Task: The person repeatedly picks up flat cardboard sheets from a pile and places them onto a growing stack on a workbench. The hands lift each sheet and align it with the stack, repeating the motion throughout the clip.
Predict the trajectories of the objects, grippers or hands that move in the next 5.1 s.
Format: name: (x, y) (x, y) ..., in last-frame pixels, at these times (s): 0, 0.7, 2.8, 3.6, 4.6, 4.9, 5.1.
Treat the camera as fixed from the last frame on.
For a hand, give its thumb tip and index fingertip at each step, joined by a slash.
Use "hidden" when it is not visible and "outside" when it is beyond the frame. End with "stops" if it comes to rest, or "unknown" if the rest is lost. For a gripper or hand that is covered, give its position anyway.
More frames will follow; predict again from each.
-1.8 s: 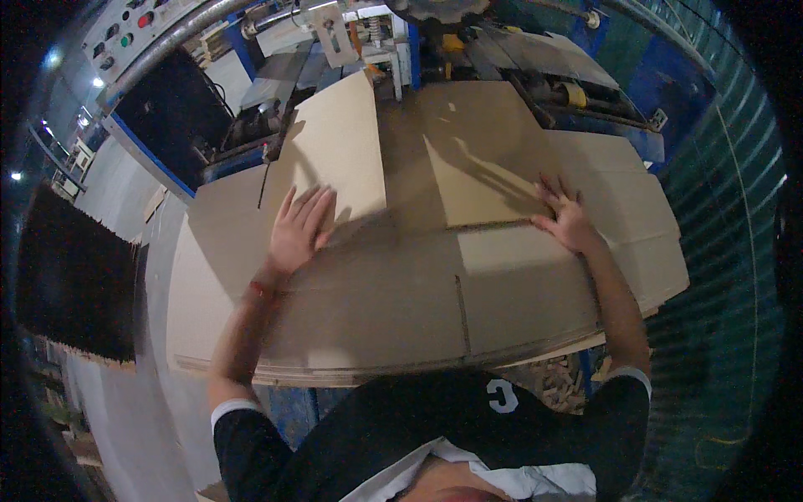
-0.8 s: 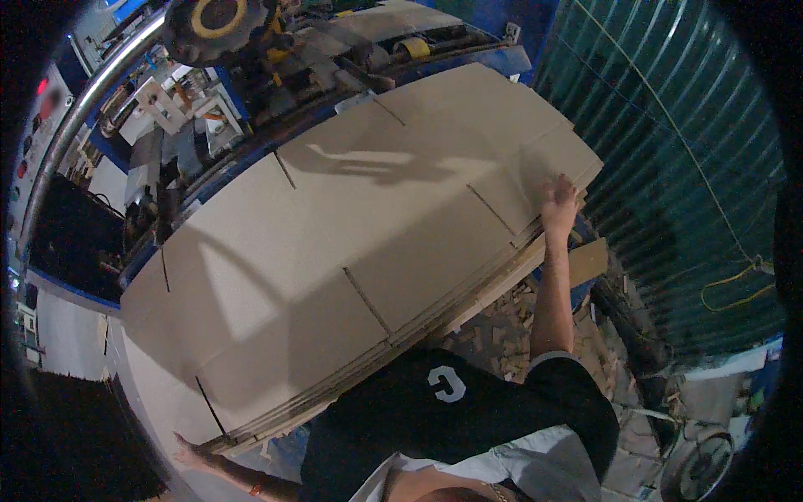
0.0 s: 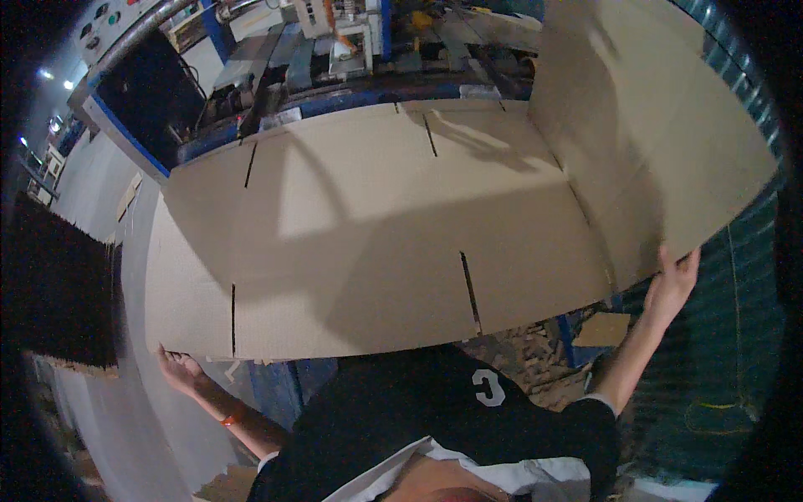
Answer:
slotted cardboard sheet: hidden (196, 243) (406, 215) (390, 176) hidden hidden hidden
slotted cardboard sheet: hidden hidden hidden (389, 298) (451, 198) (446, 195) (424, 189)
left hand: (157, 347)/(159, 339) (306, 315)/(323, 288) (164, 313)/(168, 302) (283, 269)/(295, 232) (170, 310)/(150, 316) (160, 298)/(145, 299) (153, 321)/(145, 332)
right hand: (664, 249)/(682, 227) (513, 311)/(497, 289) (656, 246)/(678, 229) (505, 256)/(501, 208) (601, 235)/(624, 242) (637, 236)/(645, 232) (655, 195)/(660, 193)

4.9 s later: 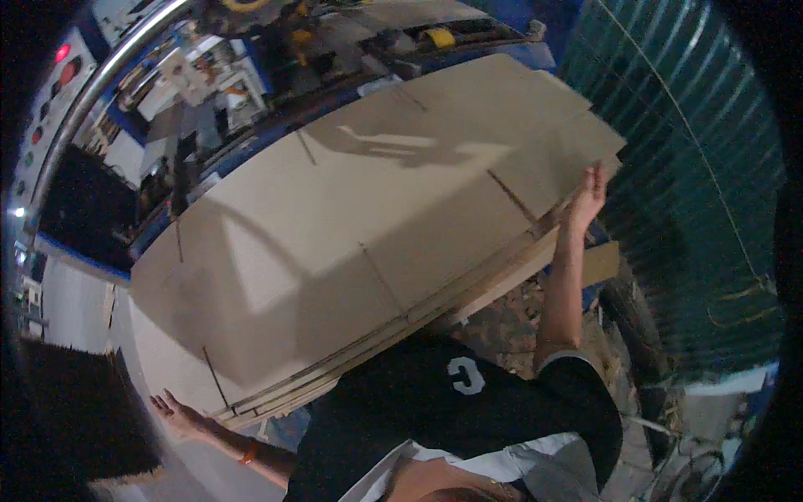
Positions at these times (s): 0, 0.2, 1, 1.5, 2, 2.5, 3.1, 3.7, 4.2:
slotted cardboard sheet: (358, 213) (327, 221) (320, 249) (300, 172) (289, 142) (266, 78) hidden hidden hidden
slotted cardboard sheet: hidden hidden (171, 327) (171, 327) (171, 327) (368, 213) (333, 216) (327, 251) (314, 230)
left hand: (163, 392)/(153, 397) (166, 415)/(164, 426) (269, 365)/(272, 334) (236, 286)/(225, 249) (218, 269)/(199, 238) (180, 399)/(162, 414) (167, 417)/(165, 414) (247, 385)/(232, 362) (261, 368)/(261, 331)
right hand: (588, 169)/(596, 161) (592, 121)/(598, 116) (472, 301)/(449, 280) (405, 210)/(387, 162) (378, 169)/(376, 141) (542, 180)/(571, 170) (590, 120)/(595, 112) (488, 303)/(467, 290) (464, 245)/(450, 225)

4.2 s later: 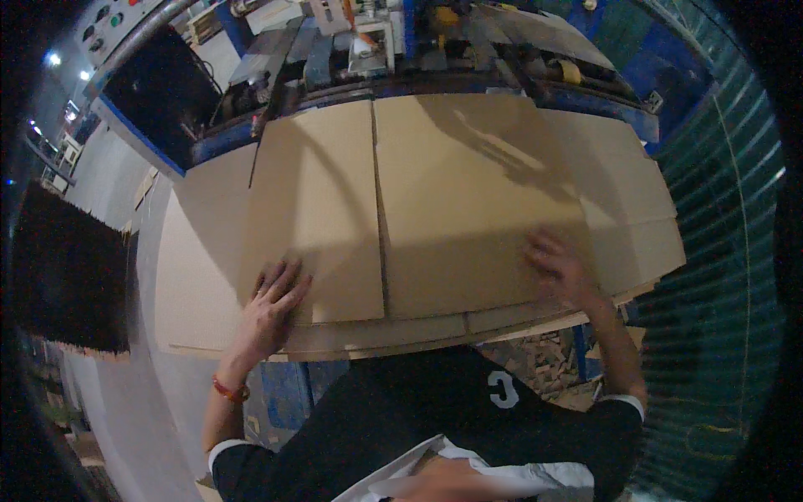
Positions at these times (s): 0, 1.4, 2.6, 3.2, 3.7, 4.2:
slotted cardboard sheet: (408, 207) (407, 139) hidden hidden hidden hidden
slotted cardboard sheet: (408, 331) (408, 331) (450, 218) (417, 228) (409, 190) (411, 107)
left hand: (290, 316)/(308, 281) (308, 224)/(297, 171) (142, 333)/(141, 321) (266, 328)/(260, 300) (298, 281)/(314, 252) (304, 157)/(290, 124)
right hand: (533, 280)/(527, 255) (511, 218)/(511, 172) (668, 276)/(666, 260) (525, 335)/(520, 321) (520, 272)/(516, 227) (480, 150)/(483, 125)

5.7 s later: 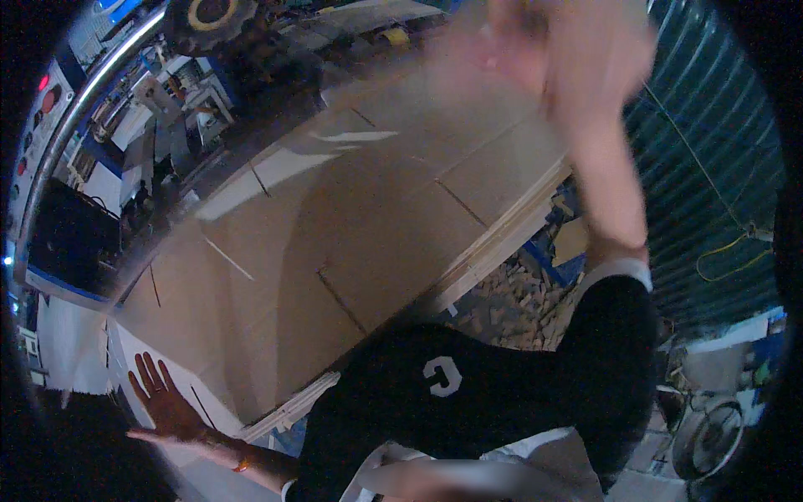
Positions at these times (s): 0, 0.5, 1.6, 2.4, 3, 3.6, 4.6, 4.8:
slotted cardboard sheet: (339, 119) (361, 237) (310, 247) (293, 232) (274, 216) (237, 124) hidden hidden
slotted cardboard sheet: (333, 238) (333, 238) (333, 238) (333, 238) (333, 238) (333, 238) (284, 246) (282, 259)
left hand: (126, 427)/(129, 367) (153, 417)/(158, 405) (199, 300)/(179, 291) (219, 308)/(195, 282) (272, 346)/(236, 307) (189, 265)/(150, 245) (175, 449)/(175, 449) (175, 432)/(173, 422)
right hand: (479, 43)/(509, 3) (602, 186)/(607, 178) (450, 125)/(457, 126) (418, 126)/(423, 113) (445, 225)/(415, 177) (383, 160)/(380, 128) (571, 73)/(582, 54) (571, 157)/(585, 128)

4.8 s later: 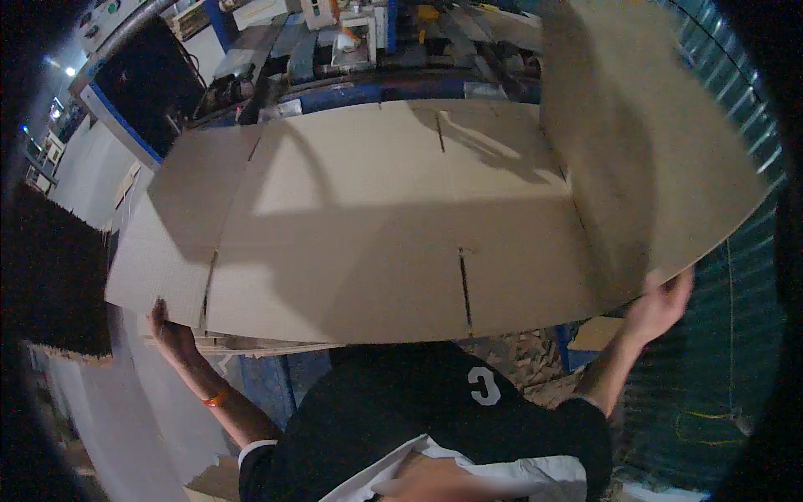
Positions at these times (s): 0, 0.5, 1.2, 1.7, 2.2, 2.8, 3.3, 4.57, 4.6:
slotted cardboard sheet: (401, 220) (394, 211) (393, 189) (401, 177) (405, 175) (417, 170) (392, 59) stops
left hand: (152, 308)/(156, 298) (303, 314)/(319, 285) (324, 342)/(333, 319) (342, 198)/(330, 191) (315, 185)/(323, 182) (359, 172)/(359, 171) (313, 314)/(311, 273) (254, 159)/(235, 131) (242, 171)/(216, 141)
right hand: (651, 268)/(674, 250) (499, 305)/(480, 296) (522, 176)/(534, 160) (516, 141)/(518, 140) (515, 132)/(505, 143) (521, 131)/(505, 137) (534, 166)/(542, 143) (529, 176)/(551, 156) (546, 184)/(573, 166)

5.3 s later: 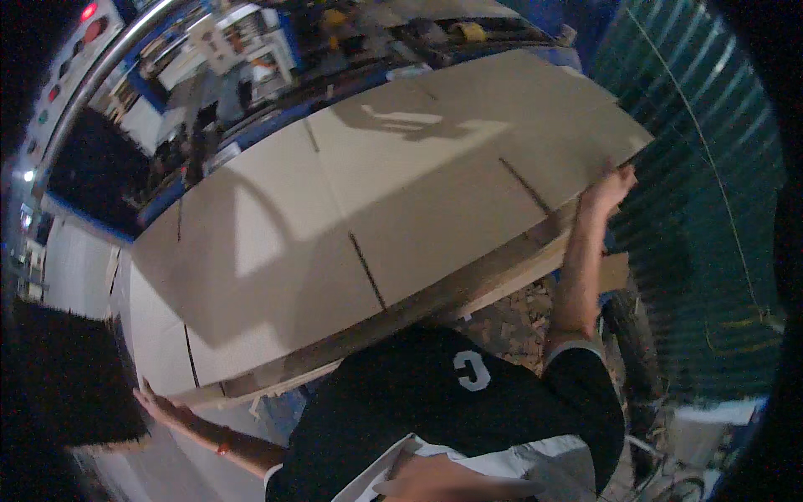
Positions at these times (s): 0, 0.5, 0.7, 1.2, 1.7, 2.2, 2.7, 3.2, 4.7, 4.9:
slotted cardboard sheet: (358, 213) (344, 231) (341, 229) (328, 182) (310, 112) hidden hidden hidden hidden hidden
slotted cardboard sheet: hidden (557, 144) (557, 144) (557, 144) (557, 144) (389, 196) (354, 208) (348, 227) hidden hidden
slotted cardboard sheet: hidden hidden hidden hidden hidden hidden (391, 311) (391, 311) (380, 208) (376, 204)
left hand: (144, 380)/(134, 384) (176, 378)/(170, 371) (262, 362)/(246, 330) (247, 301)/(241, 263) (231, 201)/(209, 174) (171, 363)/(156, 375) (147, 376)/(150, 360) (275, 347)/(272, 312) (165, 367)/(155, 386) (156, 371)/(145, 390)
right hand: (609, 156)/(621, 150) (532, 268)/(530, 244) (470, 291)/(454, 292) (447, 237)/(427, 195) (405, 144)/(406, 112) (579, 188)/(597, 183) (619, 121)/(627, 105) (492, 291)/(470, 277) (557, 194)/(582, 186) (561, 183)/(587, 176)

